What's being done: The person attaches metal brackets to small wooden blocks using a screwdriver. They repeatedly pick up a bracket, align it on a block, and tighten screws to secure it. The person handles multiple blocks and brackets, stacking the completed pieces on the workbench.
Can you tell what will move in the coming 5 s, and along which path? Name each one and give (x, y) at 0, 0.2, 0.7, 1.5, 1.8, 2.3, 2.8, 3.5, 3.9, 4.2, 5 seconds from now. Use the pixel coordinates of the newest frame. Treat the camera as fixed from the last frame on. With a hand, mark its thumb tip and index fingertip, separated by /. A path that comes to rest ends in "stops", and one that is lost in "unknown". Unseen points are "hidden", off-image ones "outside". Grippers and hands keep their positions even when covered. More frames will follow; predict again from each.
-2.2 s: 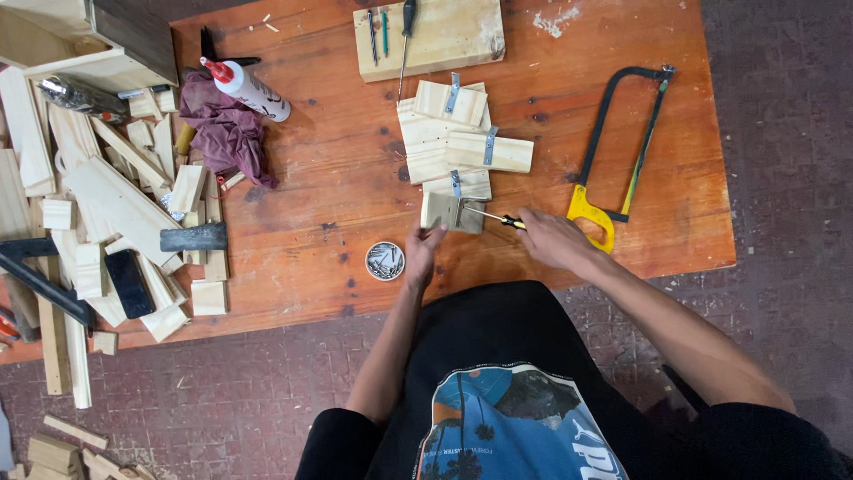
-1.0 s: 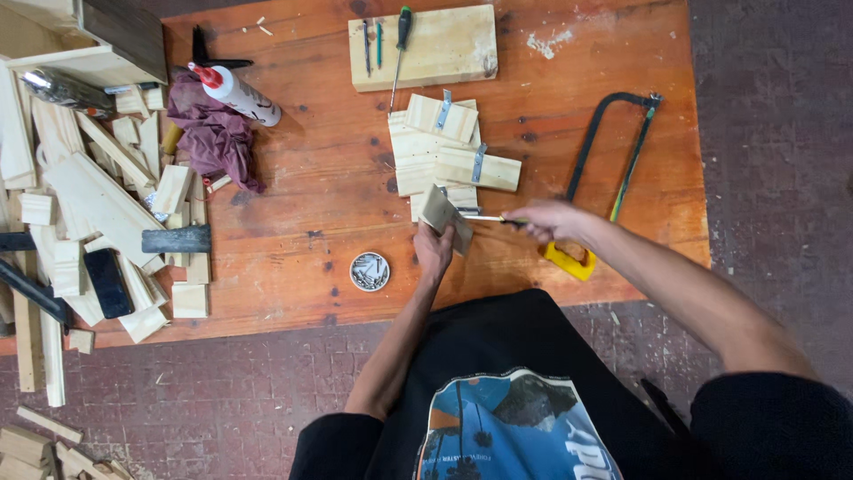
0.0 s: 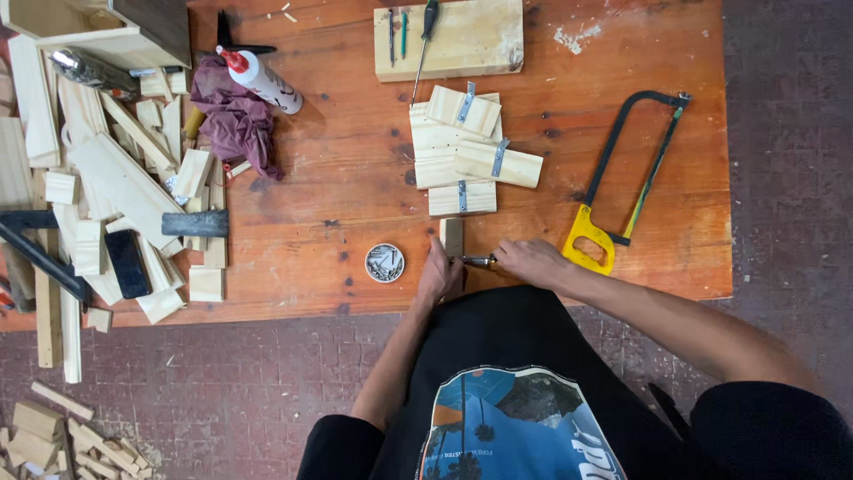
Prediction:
left hand: (459, 260)/(444, 248) (453, 260)/(437, 250) (455, 258)/(438, 243) (455, 257)/(438, 234) (454, 257)/(432, 229) (455, 257)/(439, 240) stops
right hand: (501, 259)/(506, 257) (498, 265)/(502, 263) (495, 258)/(502, 268) (496, 262)/(501, 258) (490, 268)/(504, 268) (495, 269)/(497, 262) (490, 270)/(505, 271) (497, 262)/(503, 272) (494, 274)/(507, 274) (500, 271)/(496, 266) (488, 283)/(497, 275)

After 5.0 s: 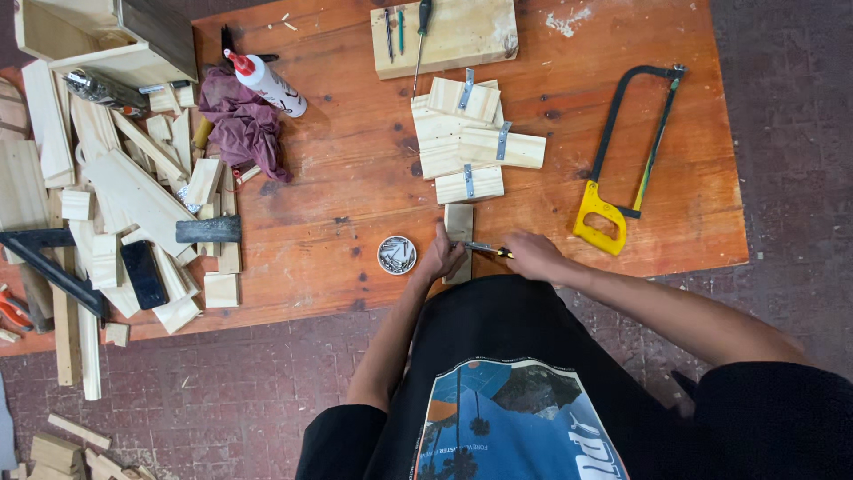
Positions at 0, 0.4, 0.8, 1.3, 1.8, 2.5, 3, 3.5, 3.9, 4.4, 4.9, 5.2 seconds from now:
wooden block with metal bracket: (458, 243) (458, 244) (462, 239) (458, 239) (458, 241) (460, 239) (474, 236) (419, 188) (413, 168) (413, 174) stops
yellow and black screwdriver: (505, 252) (501, 249) (514, 252) (506, 243) (512, 248) (536, 231) stops
wooden block with metal bracket: (503, 147) (503, 147) (503, 147) (503, 147) (503, 147) (503, 147) (503, 147) (505, 144) (502, 138) (548, 119) (547, 112) (547, 112)
left hand: (465, 245)/(450, 229) (465, 245)/(449, 229) (469, 243)/(454, 231) (464, 243)/(450, 228) (465, 243)/(449, 227) (473, 237)/(457, 224) (481, 231)/(463, 222) (425, 179)/(412, 177) (417, 158)/(406, 154) (417, 162)/(407, 157) (415, 169)/(406, 162) (412, 168)/(405, 162)
right hand: (501, 265)/(510, 257) (503, 244)/(509, 248) (503, 246)/(507, 265) (513, 242)/(507, 235) (504, 244)/(511, 254) (534, 240)/(540, 227) (537, 241)/(546, 228) (508, 177)/(527, 144) (516, 167)/(527, 138) (538, 155)/(568, 137) (481, 204)/(480, 166) (482, 211)/(480, 176)

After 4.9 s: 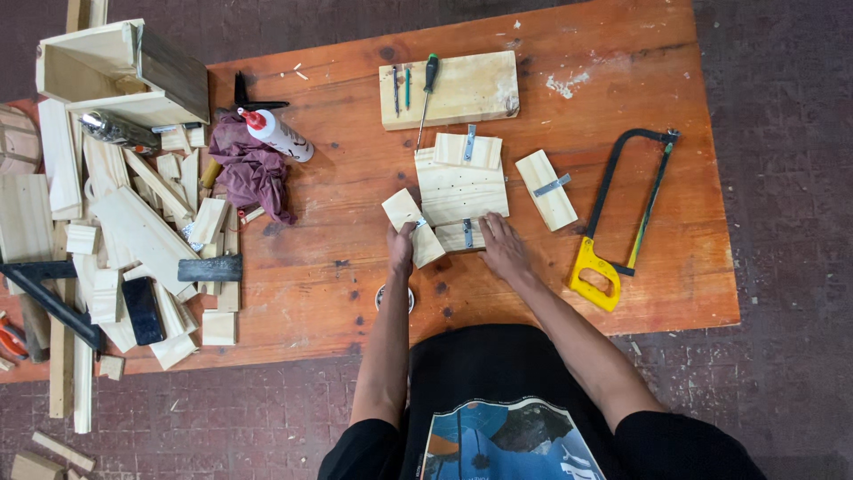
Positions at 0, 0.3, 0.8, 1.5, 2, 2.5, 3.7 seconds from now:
wooden block with metal bracket: (413, 227) (411, 227) (412, 229) (416, 225) (424, 241) (401, 234) (427, 234)
wooden block with metal bracket: (464, 235) (466, 243) (544, 197) (552, 199) stops
wooden block with metal bracket: (468, 151) (468, 151) (468, 151) (468, 151) (483, 170) (480, 201) (494, 234)
wide wooden board with holes: (461, 185) (461, 185) (461, 185) (461, 188) (469, 201) (456, 220) (464, 234)
left hand: (416, 220)/(407, 212) (413, 218)/(406, 211) (419, 219)/(408, 210) (421, 216)/(409, 207) (429, 234)/(419, 222) (411, 227)/(401, 216) (420, 234)/(420, 223)
right hand: (479, 258)/(479, 222) (480, 264)/(479, 231) (542, 227)/(565, 200) (497, 224)/(517, 201) (493, 246)/(507, 222) (456, 283)/(465, 270) (510, 243)/(503, 228)

